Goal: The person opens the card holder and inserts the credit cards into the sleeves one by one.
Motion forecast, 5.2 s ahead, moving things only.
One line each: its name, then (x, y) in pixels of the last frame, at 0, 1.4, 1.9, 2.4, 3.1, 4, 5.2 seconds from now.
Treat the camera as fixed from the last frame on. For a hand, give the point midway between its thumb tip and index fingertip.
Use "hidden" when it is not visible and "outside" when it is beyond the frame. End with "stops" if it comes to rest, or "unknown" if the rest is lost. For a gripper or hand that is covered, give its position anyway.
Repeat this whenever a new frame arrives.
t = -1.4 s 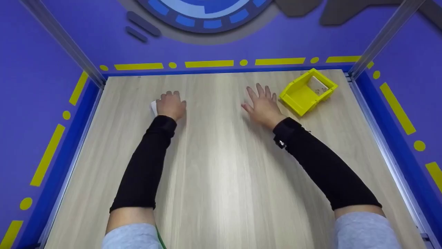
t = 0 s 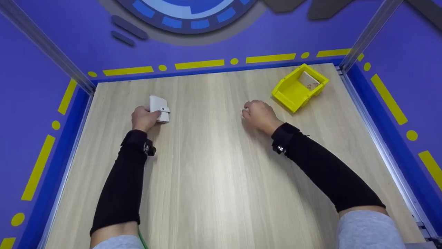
white card holder: (160, 109) (223, 116) (225, 115) (221, 116) (222, 118) (221, 124) (224, 127)
left hand: (158, 115) (222, 124) (227, 124) (218, 123) (217, 126) (218, 130) (221, 134)
right hand: (246, 112) (230, 122) (234, 122) (238, 120) (234, 116) (232, 121) (234, 126)

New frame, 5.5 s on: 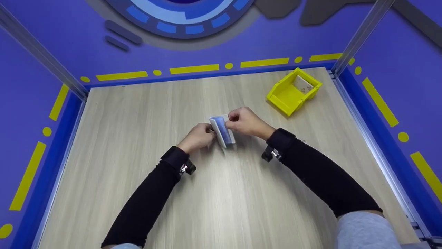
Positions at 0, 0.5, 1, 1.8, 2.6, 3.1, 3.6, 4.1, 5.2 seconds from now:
white card holder: (222, 131) (225, 129) (226, 129) (222, 136) (223, 139) (224, 139) stops
left hand: (218, 136) (219, 134) (219, 132) (207, 130) (209, 140) (209, 141) stops
right hand: (232, 127) (232, 127) (234, 126) (239, 128) (241, 131) (243, 132) (246, 135) (242, 133) (240, 133)

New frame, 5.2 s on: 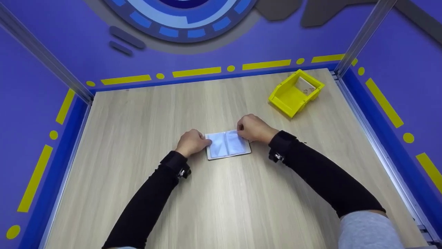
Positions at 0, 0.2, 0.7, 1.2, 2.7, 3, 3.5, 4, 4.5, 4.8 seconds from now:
right hand: (242, 135) (242, 135) (240, 134) (230, 131) (240, 135) (242, 139) (241, 140) (247, 124) (277, 97) (297, 92)

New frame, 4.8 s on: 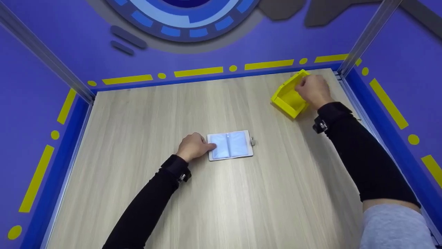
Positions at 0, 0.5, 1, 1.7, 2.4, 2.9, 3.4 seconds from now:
pale pink patterned card: (308, 86) (308, 86) (308, 86) (304, 84) (305, 83) (306, 82) (299, 76)
right hand: (300, 93) (315, 91) (317, 89) (316, 83) (319, 82) (318, 84) (306, 81)

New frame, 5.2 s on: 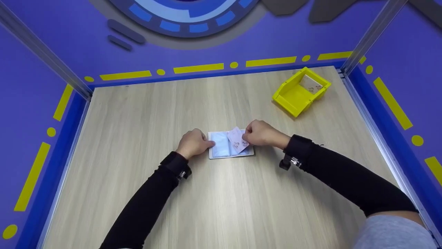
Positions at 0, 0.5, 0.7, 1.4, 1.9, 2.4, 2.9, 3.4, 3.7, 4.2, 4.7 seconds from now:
pale pink patterned card: (238, 140) (236, 141) (235, 141) (231, 141) (228, 142) (227, 142) (225, 144) stops
right hand: (250, 142) (249, 143) (248, 144) (245, 146) (242, 146) (242, 146) (238, 148) (235, 149) (236, 148) (244, 133) (247, 134)

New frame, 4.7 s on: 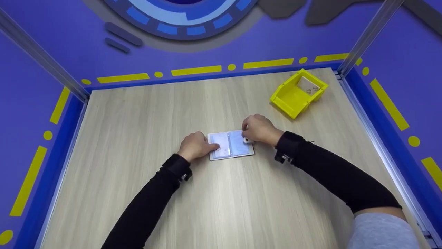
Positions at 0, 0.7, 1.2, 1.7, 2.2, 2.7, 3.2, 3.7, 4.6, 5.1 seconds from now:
right hand: (245, 136) (247, 136) (245, 133) (244, 135) (233, 132) (224, 137) (224, 135) (236, 115) (305, 87) (321, 89)

